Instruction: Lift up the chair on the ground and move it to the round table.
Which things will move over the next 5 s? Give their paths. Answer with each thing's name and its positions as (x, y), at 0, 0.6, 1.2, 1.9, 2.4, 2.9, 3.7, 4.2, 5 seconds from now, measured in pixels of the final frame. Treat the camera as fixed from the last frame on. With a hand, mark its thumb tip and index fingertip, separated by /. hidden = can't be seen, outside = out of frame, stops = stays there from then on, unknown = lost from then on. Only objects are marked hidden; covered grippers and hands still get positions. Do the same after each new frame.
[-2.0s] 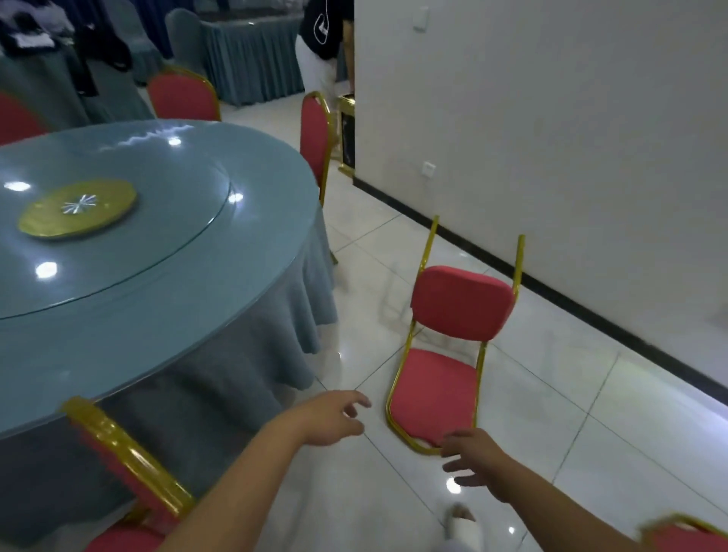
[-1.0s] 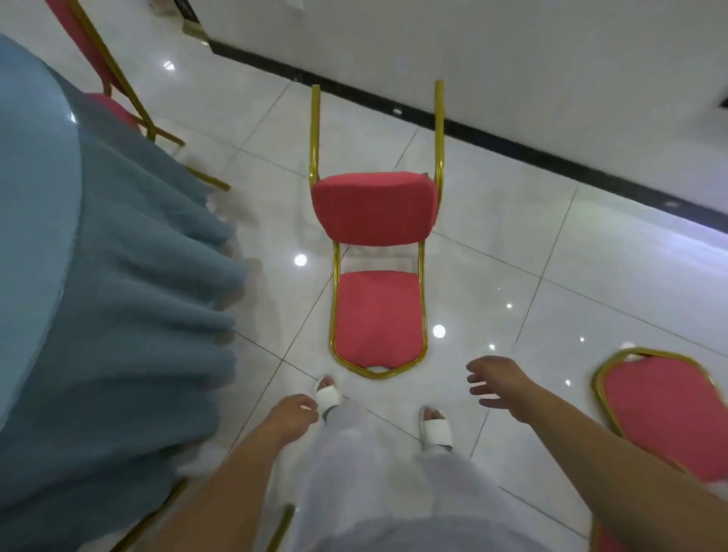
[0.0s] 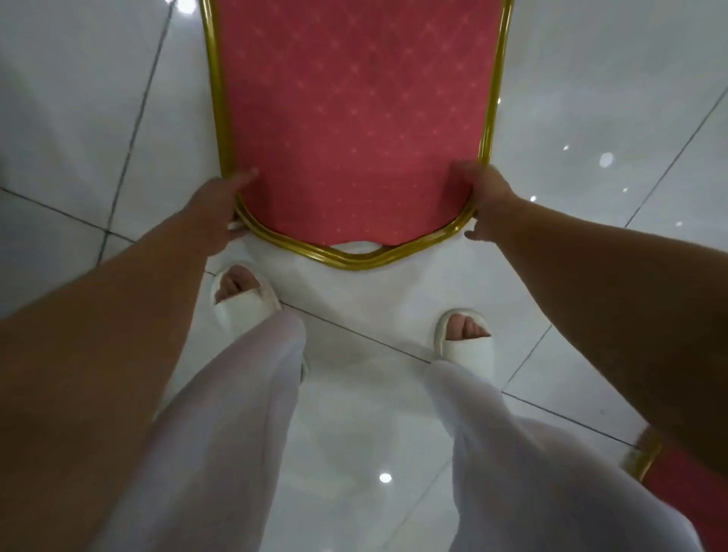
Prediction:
red banquet chair with gold frame: (688, 484) (688, 484) (688, 484) (688, 484) (688, 484) (688, 484) (688, 484) (688, 484) outside

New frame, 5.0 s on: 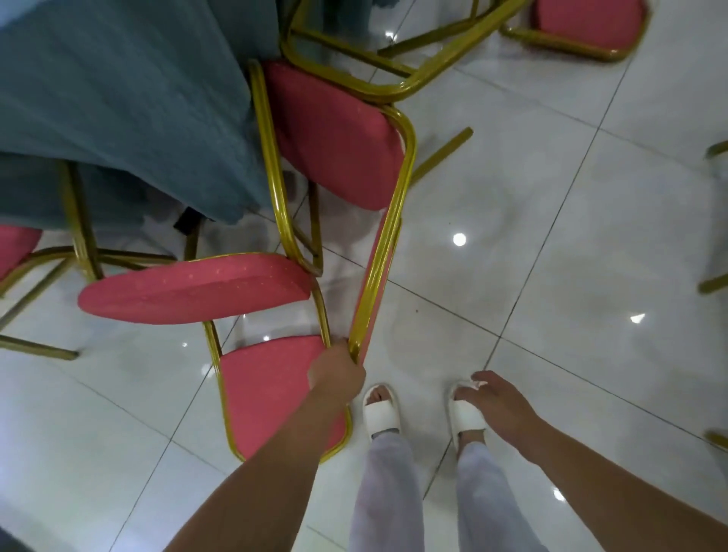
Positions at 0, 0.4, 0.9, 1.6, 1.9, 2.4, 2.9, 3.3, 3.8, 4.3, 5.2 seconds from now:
red banquet chair with gold frame: (358, 171) (390, 150) (478, 101) (517, 58) (516, 79) (449, 119) stops
left hand: (352, 366)/(350, 358) (468, 349)/(458, 349) outside outside outside outside/(727, 230) outside outside outside outside outside
right hand: (454, 392)/(466, 380) (364, 441)/(414, 361) outside outside outside unknown

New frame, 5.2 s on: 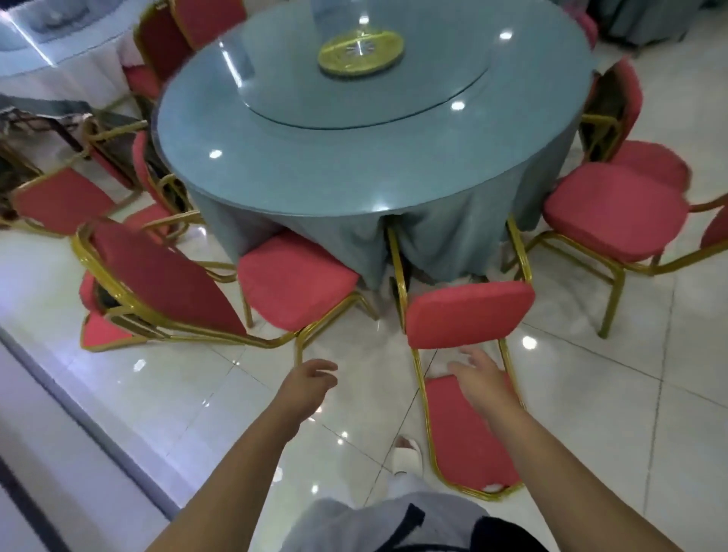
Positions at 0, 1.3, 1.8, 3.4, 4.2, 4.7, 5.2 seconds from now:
red banquet chair with gold frame: (466, 347) (466, 327) (476, 345) (551, 477) (677, 505) (595, 396) (595, 396)
left hand: (332, 378)/(339, 369) (488, 283)/(487, 271) (493, 318)/(494, 311) (624, 466)/(623, 452) (624, 418)/(644, 421) (475, 344)/(493, 346) (484, 299)/(496, 302)
right hand: (450, 360)/(455, 343) (430, 288)/(442, 314) (442, 361)/(435, 363) (505, 477)/(485, 472) (603, 479)/(604, 537) (507, 388)/(534, 423) (522, 316)/(545, 332)

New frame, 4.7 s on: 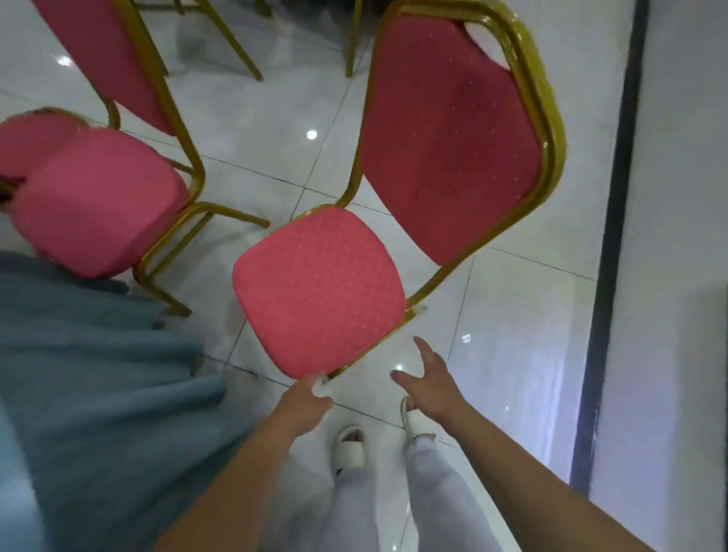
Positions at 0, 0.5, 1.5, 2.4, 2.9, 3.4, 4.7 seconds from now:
left hand: (329, 401)/(324, 370) (283, 428)/(283, 401) outside outside outside outside outside
right hand: (390, 371)/(414, 335) (330, 401)/(342, 354) outside outside outside outside outside

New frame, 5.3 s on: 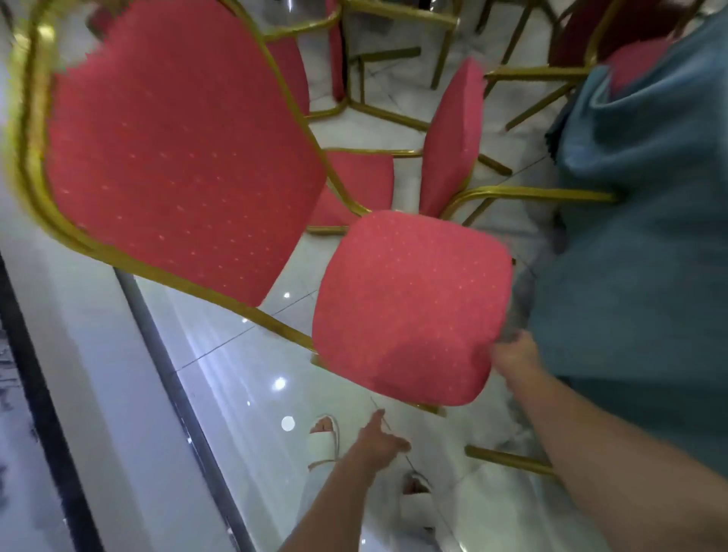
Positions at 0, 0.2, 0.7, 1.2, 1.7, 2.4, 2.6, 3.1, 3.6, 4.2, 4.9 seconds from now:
red banquet chair with gold frame: (375, 285) (487, 316) stops
red banquet chair with gold frame: (432, 159) (432, 159) (432, 159) (432, 159) (432, 159) (432, 159) (432, 159) (432, 159) (432, 159) (342, 194) (421, 137)
left hand: (407, 437)/(380, 408) (366, 465)/(340, 438) (349, 472)/(308, 406) (113, 199)/(119, 175) (165, 70)/(180, 60) outside outside (268, 50)/(272, 58) (319, 150)/(323, 140) (304, 122)/(303, 126) outside
right hand: (482, 346)/(497, 333) (507, 383)/(534, 337) (535, 458)/(588, 324) outside outside outside/(363, 4) (357, 14)/(369, 39) (295, 102)/(299, 124) (316, 200)/(319, 226) (311, 193)/(303, 212) (305, 26)/(287, 42)

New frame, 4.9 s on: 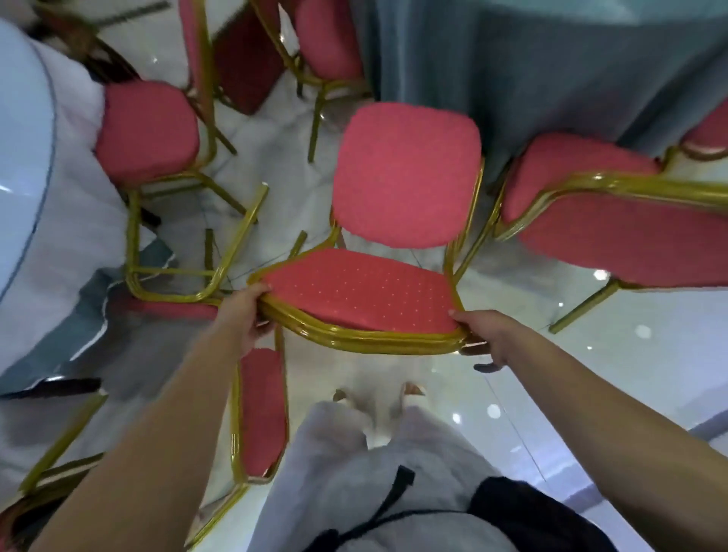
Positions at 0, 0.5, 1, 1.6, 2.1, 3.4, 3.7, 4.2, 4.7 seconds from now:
red banquet chair with gold frame: (392, 233) (414, 145) (414, 145) (414, 145) (414, 145) hidden hidden hidden hidden
left hand: (272, 287)/(269, 293) (294, 170)/(284, 157) (389, 179)/(399, 168) outside outside outside outside outside outside
right hand: (446, 310)/(451, 330) (435, 202)/(458, 178) (458, 225)/(479, 212) outside outside outside outside outside outside

